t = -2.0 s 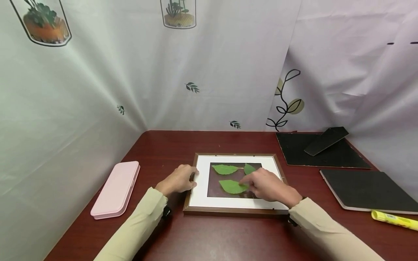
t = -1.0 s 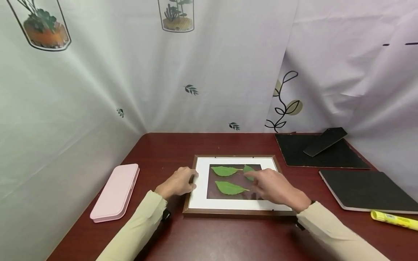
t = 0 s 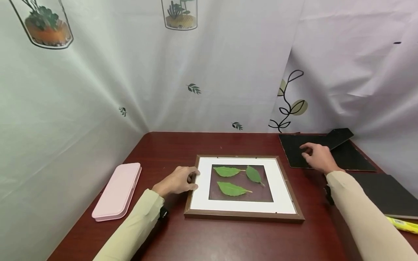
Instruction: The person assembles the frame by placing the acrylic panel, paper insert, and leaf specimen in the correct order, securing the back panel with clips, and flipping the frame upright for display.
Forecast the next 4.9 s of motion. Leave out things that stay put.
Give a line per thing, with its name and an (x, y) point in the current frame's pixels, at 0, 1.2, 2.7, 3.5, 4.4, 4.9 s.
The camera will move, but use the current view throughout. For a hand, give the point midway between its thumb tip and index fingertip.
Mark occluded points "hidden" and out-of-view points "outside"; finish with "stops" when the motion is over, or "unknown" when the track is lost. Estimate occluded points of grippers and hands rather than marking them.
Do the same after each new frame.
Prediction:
wooden picture frame: (240, 186) (241, 185) (242, 204) stops
black back panel with stand: (329, 152) (323, 152) (294, 143) (255, 154) (247, 161) (242, 164)
left hand: (195, 183) (195, 182) (196, 173) (217, 153) (202, 157) (198, 160)
right hand: (302, 152) (325, 145) (296, 122) (252, 137) (280, 135) (277, 147)

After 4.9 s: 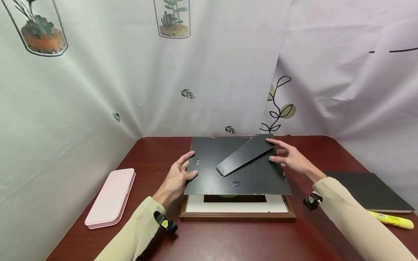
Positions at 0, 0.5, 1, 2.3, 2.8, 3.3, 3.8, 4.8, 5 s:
black back panel with stand: (235, 165) (238, 173) (239, 175) (235, 183) (235, 184) stops
left hand: (192, 163) (197, 172) (193, 180) (188, 188) stops
right hand: (267, 149) (270, 157) (271, 162) (264, 165) (264, 166) (260, 170) (258, 171) (262, 173) (261, 173)

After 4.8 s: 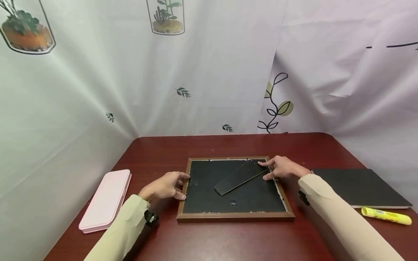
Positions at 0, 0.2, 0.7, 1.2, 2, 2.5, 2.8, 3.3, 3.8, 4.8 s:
right hand: (260, 172) (259, 172) (259, 172) (259, 172) (255, 186) (257, 192) (257, 193) (256, 193) (256, 193) (262, 192)

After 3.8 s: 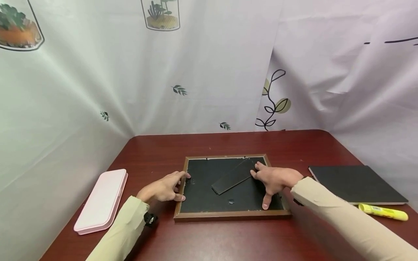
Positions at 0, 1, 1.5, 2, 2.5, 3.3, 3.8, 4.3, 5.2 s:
left hand: (184, 191) (184, 192) (185, 191) (185, 192) (184, 192) (200, 167) (201, 168) (201, 169) (195, 165)
right hand: (254, 192) (259, 190) (265, 187) (265, 187) (262, 188) stops

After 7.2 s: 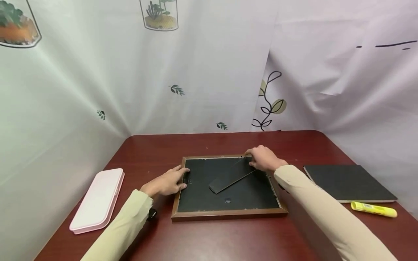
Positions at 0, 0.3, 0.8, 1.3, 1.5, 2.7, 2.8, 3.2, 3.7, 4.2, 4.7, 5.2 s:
wooden picture frame: (227, 186) (227, 186) (227, 186) (227, 186) (227, 186) (227, 186) (227, 186) (227, 186) (223, 175) (212, 158) (201, 146) (199, 141)
black back panel with stand: (227, 184) (227, 184) (227, 184) (227, 184) (227, 184) (228, 186) (228, 186) (228, 186) (224, 173) (215, 153) (206, 142) (207, 139)
left hand: (184, 180) (184, 180) (184, 181) (184, 181) (184, 181) (182, 182) (181, 185) (183, 188) (174, 171) (170, 134) (178, 117) (191, 107)
right hand: (246, 161) (244, 160) (244, 161) (244, 161) (244, 163) (259, 161) (263, 166) (266, 185) (261, 178) (244, 176) (224, 173) (214, 168)

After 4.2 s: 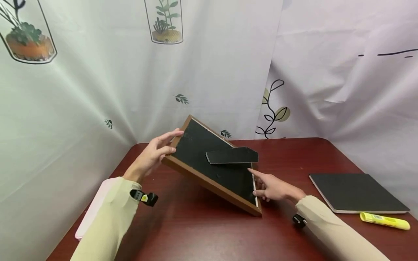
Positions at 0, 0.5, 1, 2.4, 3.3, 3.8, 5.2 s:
wooden picture frame: (216, 165) (205, 153) (203, 148) (228, 141) (220, 141) (219, 144) (224, 145)
black back panel with stand: (219, 160) (210, 149) (210, 146) (244, 148) (249, 153) hidden hidden
light green leaf: hidden hidden hidden hidden (222, 140) (227, 136) (233, 137)
left hand: (175, 142) (183, 126) (195, 115) (229, 164) (237, 159) (252, 147) (189, 150)
right hand: (248, 183) (228, 180) (217, 175) (238, 147) (252, 150) (250, 156) (253, 143)

